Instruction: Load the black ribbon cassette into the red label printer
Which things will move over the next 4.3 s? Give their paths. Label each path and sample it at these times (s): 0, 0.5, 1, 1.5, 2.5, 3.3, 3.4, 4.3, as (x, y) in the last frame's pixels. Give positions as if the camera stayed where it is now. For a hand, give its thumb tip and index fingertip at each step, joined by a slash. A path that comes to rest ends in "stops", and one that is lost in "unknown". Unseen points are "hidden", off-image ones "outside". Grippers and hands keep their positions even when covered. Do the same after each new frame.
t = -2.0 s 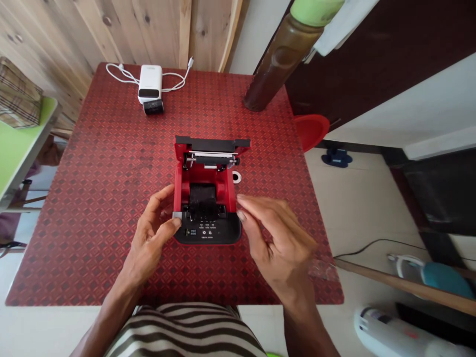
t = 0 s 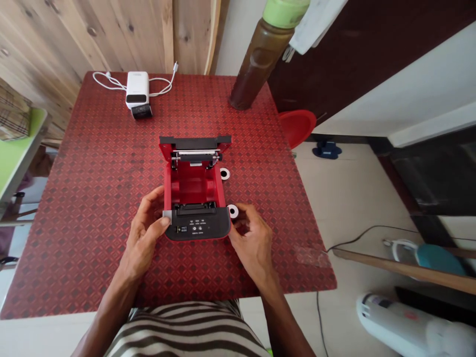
black ribbon roll with white core: (224, 175) (224, 175) (230, 173) (240, 186) (190, 192) (190, 191) (191, 191) hidden
left hand: (166, 214)/(165, 189) (167, 214)/(166, 189) (167, 215)/(166, 190) (168, 215)/(167, 189) (170, 216)/(169, 189) (152, 178)/(158, 165) unknown
right hand: (226, 217)/(228, 212) (246, 202)/(242, 190) (224, 181)/(225, 173) (235, 207)/(230, 183) (201, 188)/(194, 193) (197, 208)/(186, 215) (199, 206)/(189, 216) (205, 216)/(186, 214)

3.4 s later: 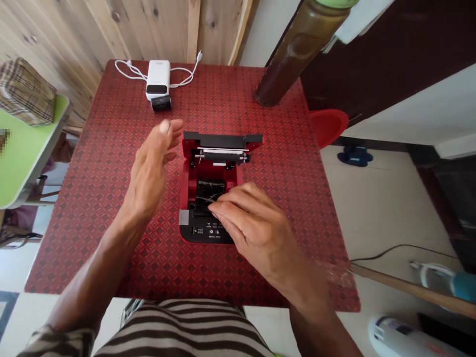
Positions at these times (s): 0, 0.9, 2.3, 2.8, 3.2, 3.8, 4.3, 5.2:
black ribbon roll with white core: (210, 191) hidden hidden (211, 191) (205, 189) (203, 186) (275, 182) (254, 184)
right hand: (217, 208)/(205, 217) (224, 219)/(204, 216) (237, 233)/(253, 208) (245, 224)/(248, 208) (210, 186)/(204, 190) (207, 178)/(198, 178) (264, 184)/(265, 173) (241, 188)/(250, 183)

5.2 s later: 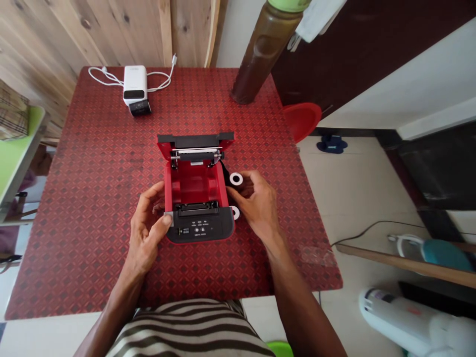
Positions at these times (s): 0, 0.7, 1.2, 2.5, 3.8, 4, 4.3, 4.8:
black ribbon roll with white core: (235, 213) (234, 212) (258, 233) (187, 193) (189, 192) (191, 194) (193, 205) hidden
right hand: (225, 185)/(233, 180) (229, 218)/(228, 209) (261, 240)/(244, 213) (199, 189)/(190, 196) (210, 203)/(199, 215) (212, 206)/(201, 215) (218, 215)/(200, 222) (216, 216)/(204, 204)

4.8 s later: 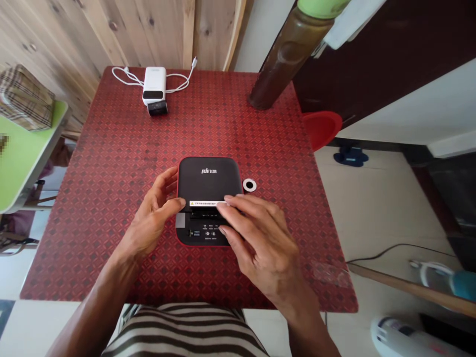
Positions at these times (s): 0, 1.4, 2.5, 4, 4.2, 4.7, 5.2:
black ribbon roll with white core: hidden (209, 206) (206, 179) (218, 196) (285, 208) (257, 222) (252, 227)
left hand: (189, 197)/(183, 169) (185, 210)/(180, 187) (183, 214)/(180, 187) (182, 213)/(180, 188) (179, 213)/(178, 186) stops
right hand: (229, 221)/(218, 208) (230, 239)/(248, 212) (219, 180)/(216, 179) (230, 202)/(226, 193) (268, 211)/(279, 203) (247, 223)/(246, 217) (264, 231)/(255, 209)

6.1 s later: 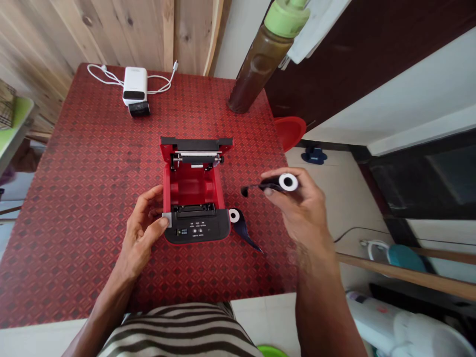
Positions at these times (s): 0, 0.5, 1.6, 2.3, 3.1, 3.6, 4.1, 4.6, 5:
black ribbon roll with white core: (285, 184) (198, 197) (189, 193) (189, 195) (189, 194) (196, 192) (197, 189) (189, 192) (189, 197)
left hand: (165, 214)/(164, 187) (171, 213)/(167, 190) (171, 213)/(167, 189) (171, 215)/(167, 189) (171, 208)/(169, 186) (175, 192)/(179, 203) unknown
right hand: (262, 189)/(270, 178) (206, 204)/(198, 198) (196, 190)/(188, 191) (209, 200)/(201, 218) (208, 198)/(202, 211) (211, 206)/(201, 213) (214, 205)/(201, 212) (211, 207)/(198, 211) (213, 209)/(199, 211)

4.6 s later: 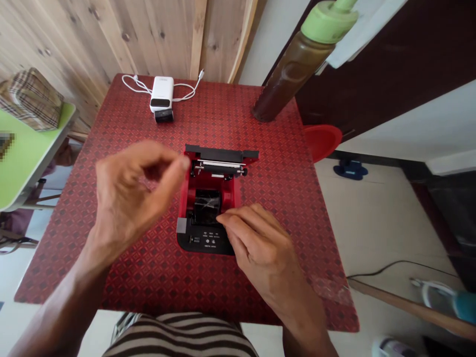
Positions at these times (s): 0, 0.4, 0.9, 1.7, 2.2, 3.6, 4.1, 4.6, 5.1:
black ribbon roll with white core: (207, 202) (207, 207) hidden hidden hidden (207, 205) (205, 201) (207, 197) (331, 175)
left hand: (191, 157)/(187, 173) (191, 157)/(187, 149) (195, 200)/(191, 170) (192, 197)/(191, 170) (183, 220)/(183, 188) stops
right hand: (228, 219)/(214, 222) (231, 223)/(215, 222) (230, 227)/(215, 227) (247, 226)/(233, 209) (248, 237)/(246, 219) (220, 203)/(205, 205) (207, 199)/(201, 202) (213, 198)/(204, 200) (300, 182)/(325, 174)

